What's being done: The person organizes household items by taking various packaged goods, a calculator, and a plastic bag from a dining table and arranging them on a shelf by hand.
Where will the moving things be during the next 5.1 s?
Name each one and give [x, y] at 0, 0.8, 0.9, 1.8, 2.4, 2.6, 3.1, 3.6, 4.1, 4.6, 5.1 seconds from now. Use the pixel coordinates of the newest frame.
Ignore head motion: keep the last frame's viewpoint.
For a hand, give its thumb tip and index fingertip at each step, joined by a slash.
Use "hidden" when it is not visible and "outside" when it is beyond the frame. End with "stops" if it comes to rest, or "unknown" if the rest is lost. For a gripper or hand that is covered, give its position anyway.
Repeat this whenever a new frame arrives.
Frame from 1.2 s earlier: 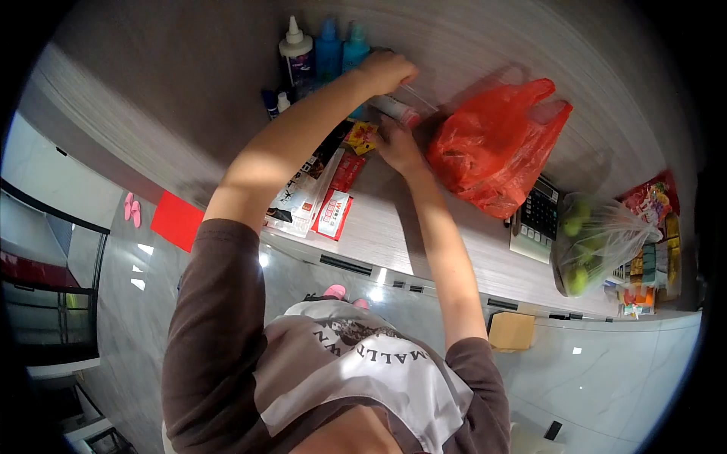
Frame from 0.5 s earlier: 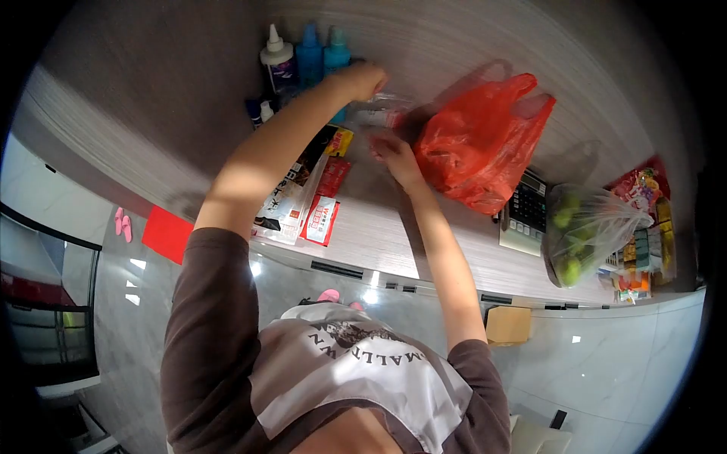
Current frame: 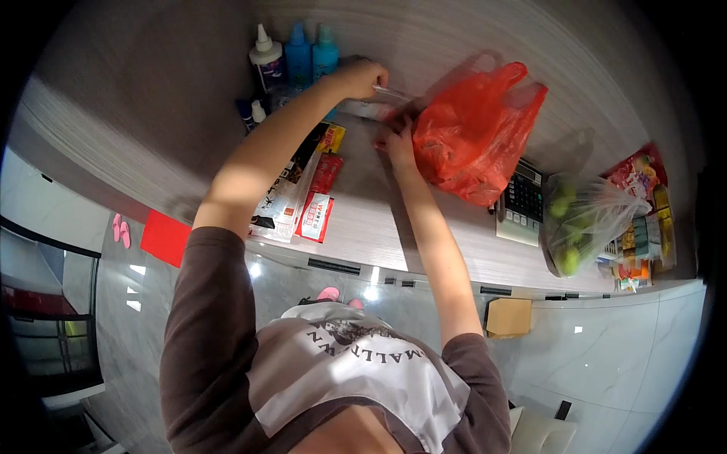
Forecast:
small container with a blue lid: hidden hidden hidden outside outside outside outside [454, 352] [373, 140] hidden hidden
left hand: [373, 91]/[384, 81] [371, 98]/[374, 94] [376, 95]/[381, 90] [413, 103]/[416, 82] [415, 410]/[419, 404] [418, 430]/[440, 414] [421, 430]/[446, 421] [446, 359]/[452, 347] [378, 151]/[360, 124] [426, 159]/[419, 144] [431, 424]/[450, 407]
right hand: [381, 129]/[404, 115] [387, 139]/[402, 124] [385, 149]/[405, 126] [448, 302]/[444, 296] outside outside outside [430, 414]/[432, 406] [428, 401]/[426, 394] [434, 422]/[430, 418] outside

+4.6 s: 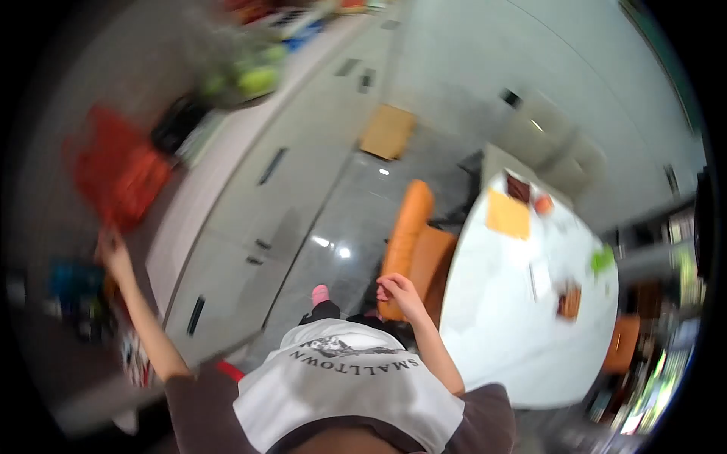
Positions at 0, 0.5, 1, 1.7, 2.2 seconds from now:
left hand: [113, 229]/[108, 228] [402, 277]/[390, 248] unknown
right hand: [385, 280]/[379, 282] [440, 359]/[431, 364] [379, 387]/[372, 389] outside outside

